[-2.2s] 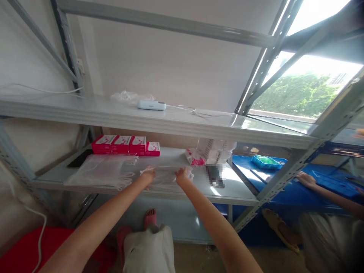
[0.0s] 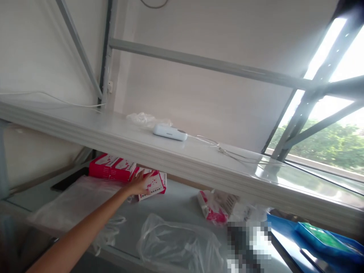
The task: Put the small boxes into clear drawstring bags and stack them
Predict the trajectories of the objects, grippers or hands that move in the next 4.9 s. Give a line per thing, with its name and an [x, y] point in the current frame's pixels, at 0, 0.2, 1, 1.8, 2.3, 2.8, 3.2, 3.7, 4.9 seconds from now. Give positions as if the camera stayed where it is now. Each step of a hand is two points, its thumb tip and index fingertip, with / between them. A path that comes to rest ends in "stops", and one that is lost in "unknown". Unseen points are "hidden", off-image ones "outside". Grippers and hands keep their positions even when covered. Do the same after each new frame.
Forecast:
clear plastic bag: [179, 245] [179, 245] [179, 245] [179, 245] [179, 245] [179, 245] [179, 245] [179, 245] [166, 247]
small pink and white box: [150, 183] [150, 183] [170, 231] outside outside [180, 263] [172, 244] [162, 240] [159, 229]
left hand: [149, 194]/[153, 173] [153, 202]/[154, 174] [161, 255]/[180, 204] outside outside/[205, 257] [172, 259]/[178, 225] [158, 245]/[167, 219] [149, 214]/[154, 212] [163, 271]/[169, 268]

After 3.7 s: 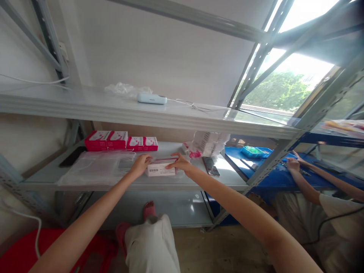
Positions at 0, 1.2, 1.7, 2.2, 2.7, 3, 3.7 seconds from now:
clear plastic bag: [171, 175] [165, 173] [163, 176] [162, 178] [165, 174] stops
small pink and white box: [162, 167] [158, 164] [158, 167] [159, 171] [166, 174] stops
left hand: [150, 160]/[153, 159] [166, 183]/[169, 181] [162, 185]/[164, 185] [172, 188]/[170, 191] [148, 169]/[147, 169] [148, 172]/[148, 173] [150, 179]/[153, 177]
right hand: [166, 168]/[170, 156] [164, 162]/[169, 154] [165, 173]/[164, 156] [165, 181]/[166, 161] [174, 175]/[171, 166] [178, 172]/[179, 175] [184, 179]/[183, 177]

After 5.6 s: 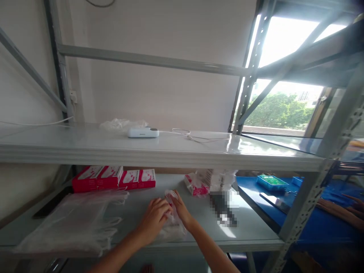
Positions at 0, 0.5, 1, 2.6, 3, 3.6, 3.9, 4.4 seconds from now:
clear plastic bag: [171, 220] [181, 227] [179, 223] [170, 233] [175, 234] stops
small pink and white box: [168, 225] [168, 225] [168, 225] [170, 236] [174, 238] [168, 241] [169, 241] [172, 239]
left hand: [165, 214]/[172, 218] [179, 205]/[182, 209] [183, 213]/[187, 220] [168, 209]/[171, 210] [172, 218]/[174, 217] [170, 221]/[170, 216] [172, 219]/[170, 216] [175, 213]/[177, 211]
right hand: [171, 196]/[171, 198] [182, 195]/[184, 201] [183, 204]/[177, 206] [174, 206]/[168, 213] [176, 209]/[174, 221] [174, 217]/[171, 224] [175, 213]/[171, 218] [180, 213]/[174, 215]

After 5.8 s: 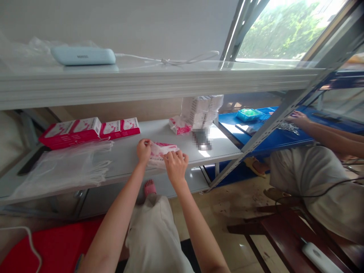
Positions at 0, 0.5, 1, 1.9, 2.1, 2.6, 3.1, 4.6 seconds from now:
clear plastic bag: [160, 154] [163, 152] [161, 154] [164, 153] [169, 141] [182, 126] [182, 121] [180, 123]
small pink and white box: [160, 155] [164, 153] [162, 154] [165, 154] [170, 141] [183, 127] [183, 122] [181, 125]
left hand: [149, 143]/[150, 142] [150, 139]/[153, 138] [154, 139]/[150, 132] [162, 168]/[158, 159] [167, 153]/[163, 145] [181, 136]/[177, 126] [180, 138]/[179, 127] [78, 182]/[81, 176]
right hand: [162, 155]/[166, 159] [158, 165]/[157, 168] [168, 163]/[166, 159] [174, 158]/[175, 154] [179, 145]/[182, 142] [193, 129]/[196, 126] [184, 129]/[189, 125] [169, 145]/[167, 140]

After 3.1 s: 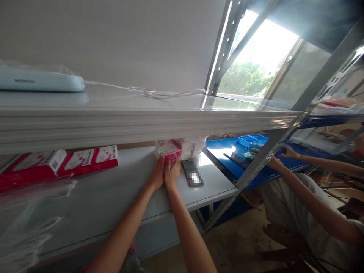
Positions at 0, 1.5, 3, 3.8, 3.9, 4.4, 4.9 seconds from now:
clear plastic bag: hidden outside outside [58, 255] [60, 251] [91, 223] [97, 220]
left hand: [167, 171]/[165, 158] outside [42, 262]/[62, 272] outside outside outside/[70, 269] outside/[94, 252]
right hand: [170, 161]/[177, 156] [153, 181]/[151, 173] [84, 260]/[57, 247] [104, 231]/[109, 229] [104, 230]/[110, 229] [104, 244]/[111, 241] [110, 233]/[110, 228]

